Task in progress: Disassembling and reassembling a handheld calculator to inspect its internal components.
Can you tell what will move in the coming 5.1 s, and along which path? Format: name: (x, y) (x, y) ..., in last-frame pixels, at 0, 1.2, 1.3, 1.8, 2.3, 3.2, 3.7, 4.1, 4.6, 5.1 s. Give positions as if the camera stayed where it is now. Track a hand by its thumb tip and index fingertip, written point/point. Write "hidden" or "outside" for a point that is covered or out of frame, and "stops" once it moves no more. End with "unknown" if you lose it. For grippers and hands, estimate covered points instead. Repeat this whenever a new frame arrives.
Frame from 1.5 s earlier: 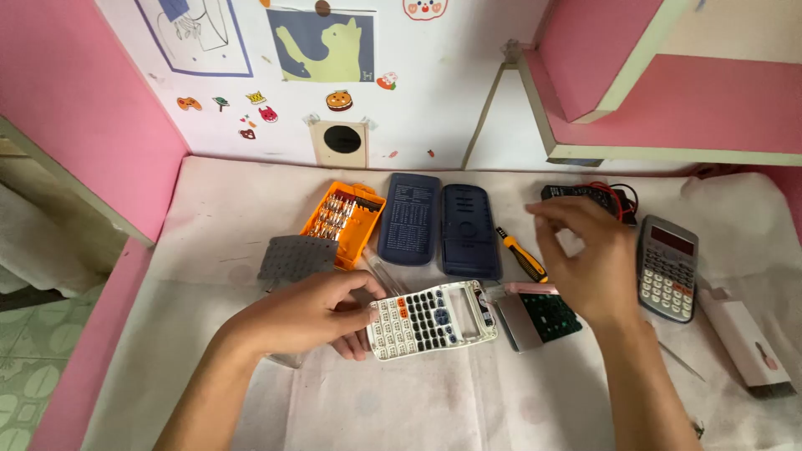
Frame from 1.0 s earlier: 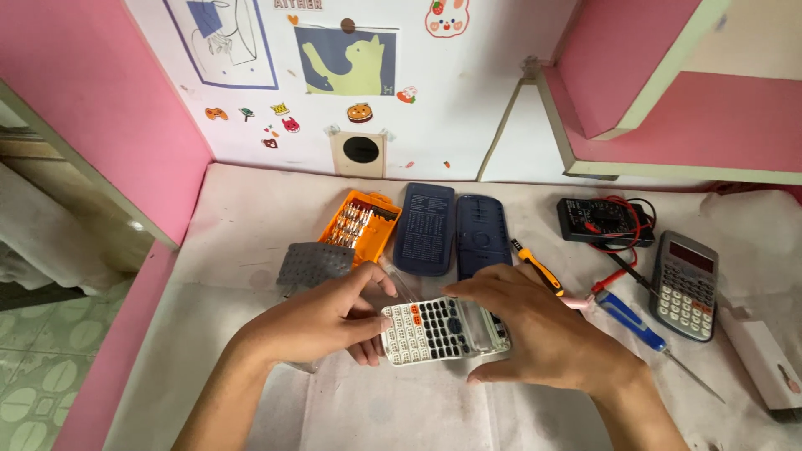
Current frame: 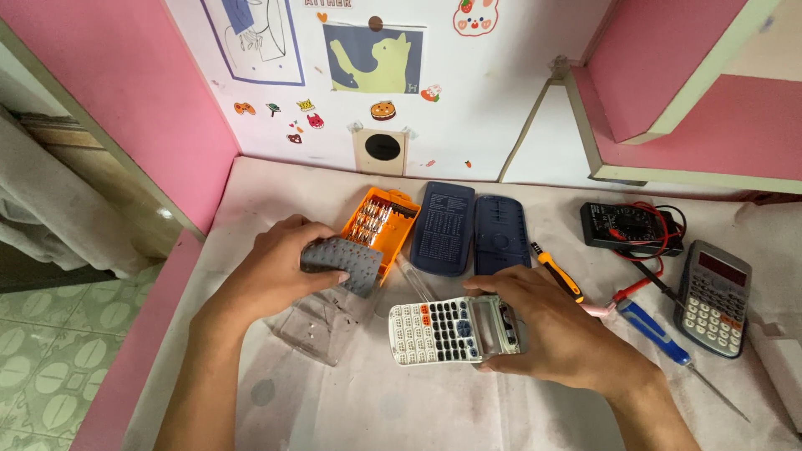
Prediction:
gray rubber keypad membrane: (342, 263) (450, 298) (449, 296) (448, 329) (442, 332) (449, 333) (441, 335) stops
left hand: (341, 278)/(341, 241) (448, 293)/(445, 286) (447, 294)/(449, 284) (458, 322)/(464, 328) (425, 340)/(451, 341) (469, 357)/(467, 327) (450, 348)/(459, 335) (439, 350)/(463, 350) (466, 355)/(469, 353) (461, 363)/(468, 346)
right hand: (484, 370)/(461, 290) (485, 376)/(467, 275) (484, 375)/(467, 275) (485, 375)/(468, 272) (485, 375)/(468, 274) (484, 377)/(468, 275) (483, 378)/(465, 277) (485, 376)/(465, 277) (483, 375)/(465, 278) (483, 374)/(465, 287)

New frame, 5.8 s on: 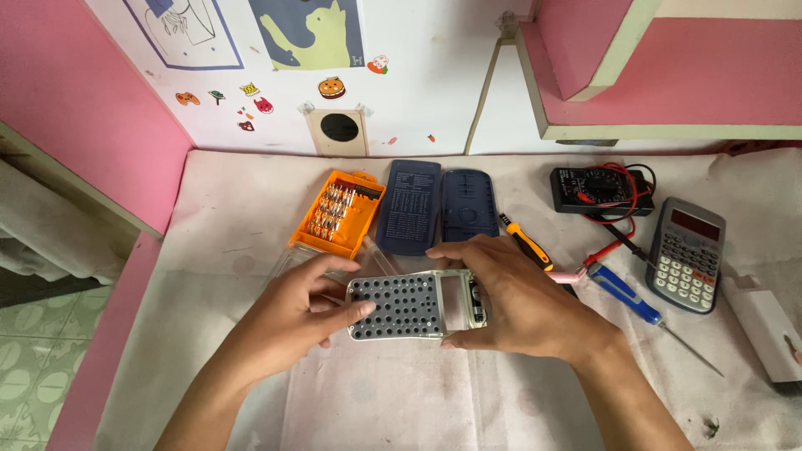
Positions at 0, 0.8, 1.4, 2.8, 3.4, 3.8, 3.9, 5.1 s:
left hand: (369, 309)/(361, 280) (374, 317)/(387, 267) (384, 324)/(391, 272) (397, 329)/(392, 277) (384, 327)/(403, 277) (381, 301)/(403, 277) (381, 297)/(402, 278) (392, 295)/(403, 280)
right hand: (449, 348)/(429, 258) (450, 344)/(426, 267) (442, 324)/(419, 267) (437, 306)/(420, 269) (443, 304)/(424, 267) (448, 282)/(425, 272) (447, 283)/(425, 272) (429, 281)/(426, 274)

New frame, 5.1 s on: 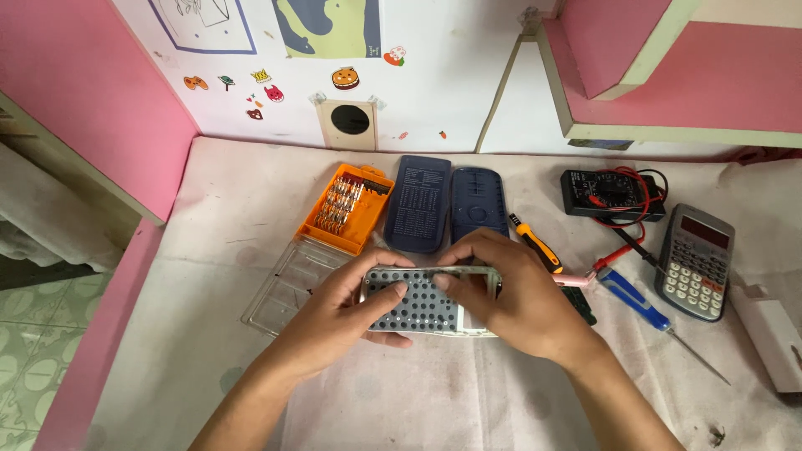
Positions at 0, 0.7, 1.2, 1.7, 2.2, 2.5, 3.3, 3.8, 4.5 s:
left hand: (403, 291)/(414, 277) (400, 285)/(416, 275) (388, 286)/(415, 269) (391, 287)/(419, 268) (394, 287)/(422, 265) (383, 282)/(413, 266) (401, 293)/(416, 273) stops
right hand: (441, 279)/(438, 271) (424, 283)/(441, 275) (427, 282)/(443, 275) (414, 280)/(429, 266) (408, 283)/(426, 270) (420, 273)/(424, 270) (413, 282)/(422, 270) (416, 283)/(417, 274) (421, 290)/(415, 263)

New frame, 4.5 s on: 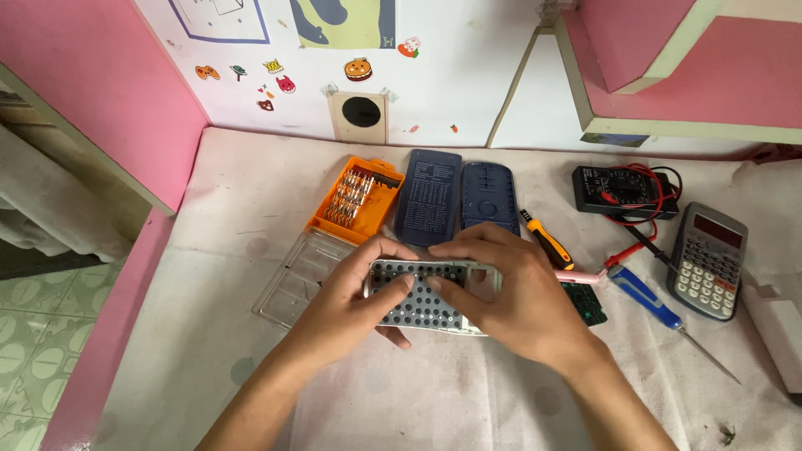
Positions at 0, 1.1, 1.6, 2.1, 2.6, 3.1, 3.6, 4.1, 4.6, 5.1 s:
white calculator front shell: (434, 297) (443, 287) (446, 283) (441, 280) (431, 282) (431, 282) (435, 295) (420, 329) (421, 342) (429, 335)
gray rubber keypad membrane: (417, 294) (428, 286) (424, 281) (417, 278) (408, 280) (406, 280) (409, 299) (400, 340) (405, 356) (416, 350)
pink pen-shaped tool: (575, 276) (575, 276) (575, 276) (575, 276) (575, 276) (575, 276) (575, 276) (575, 276) (564, 271) (585, 238)
left hand: (413, 283)/(417, 269) (396, 299)/(428, 248) (392, 279)/(419, 246) (386, 274)/(407, 241) (391, 281)/(403, 248) (391, 283)/(399, 251) (427, 283)/(417, 235) (426, 340)/(437, 301) (428, 348)/(432, 308) (440, 339)/(438, 309)
right hand: (433, 284)/(428, 257) (438, 303)/(436, 254) (456, 276)/(445, 239) (457, 303)/(444, 240) (505, 247)/(489, 217) (477, 332)/(457, 245) (487, 337)/(460, 252) (565, 336)/(536, 254) (580, 277)/(564, 263) (570, 298)/(568, 266)

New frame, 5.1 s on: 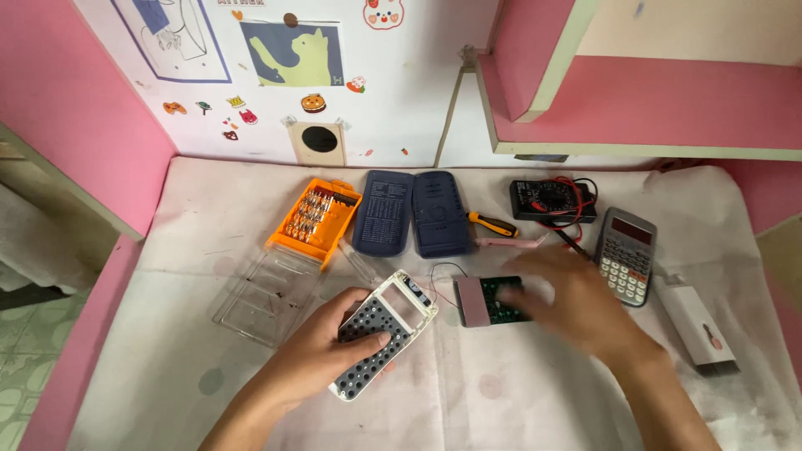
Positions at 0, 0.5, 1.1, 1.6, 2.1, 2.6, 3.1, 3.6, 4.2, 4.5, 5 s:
white calculator front shell: (381, 335) (380, 348) (410, 323) (437, 280) (436, 288) (444, 292) (440, 286) (434, 276) (431, 268) (434, 271) (429, 266)
gray rubber keypad membrane: (370, 348) (369, 362) (402, 337) (431, 295) (430, 303) (441, 307) (439, 300) (421, 301) hidden hidden hidden
green circuit board with display: (493, 301) (503, 317) (554, 275) (541, 182) (520, 167) (506, 194) (458, 214) (438, 254) (431, 248) stops
left hand: (390, 337)/(390, 311) (387, 348)/(387, 320) (414, 323)/(407, 294) (446, 276)/(432, 256) (444, 284)/(441, 254) (446, 284)/(441, 253) (424, 244)/(438, 243) (411, 246)/(424, 238) (414, 247)/(419, 221) (411, 249)/(425, 225) (418, 253)/(416, 223)
right hand: (505, 295)/(502, 267) (504, 343)/(503, 293) (559, 273)/(559, 263) (558, 188)/(577, 212) (530, 178)/(536, 182) (520, 211)/(518, 193) (486, 255)/(468, 236) (448, 292)/(433, 285) (455, 299)/(424, 278) (446, 301)/(427, 274) (425, 316)/(419, 276)

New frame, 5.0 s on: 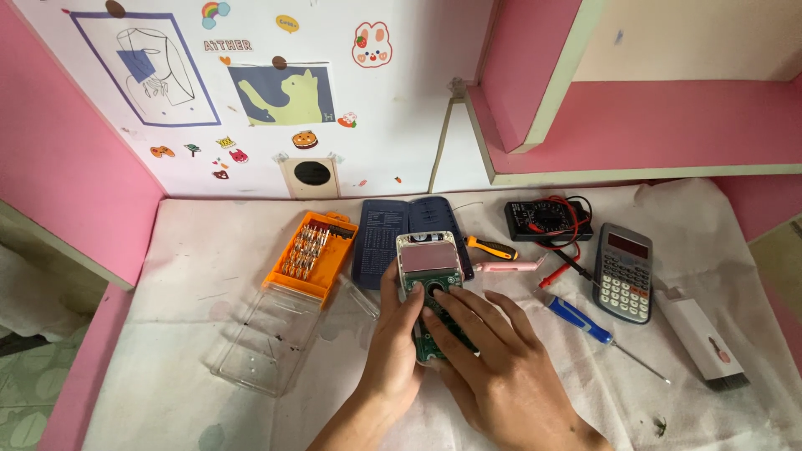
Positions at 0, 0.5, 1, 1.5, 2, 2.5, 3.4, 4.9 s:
white calculator front shell: (432, 298) (432, 291) (425, 284) (422, 267) (417, 263) (420, 262) (423, 263) (432, 295)
green circuit board with display: (436, 299) (434, 297) (426, 290) (424, 275) (418, 270) (422, 269) (425, 270) (434, 303)
left hand: (421, 286)/(416, 253) (428, 291)/(409, 246) (418, 287)/(396, 239) (415, 289)/(385, 236) (411, 285)/(380, 233) (422, 293)/(404, 244) (422, 297)/(400, 242) (421, 282)/(424, 274)
right hand: (433, 354)/(425, 313) (493, 332)/(481, 294) (457, 329)/(446, 343) (455, 315)/(446, 324) (446, 307)/(451, 298) (449, 305)/(453, 299) (453, 307)/(456, 300) (451, 306)/(440, 302)

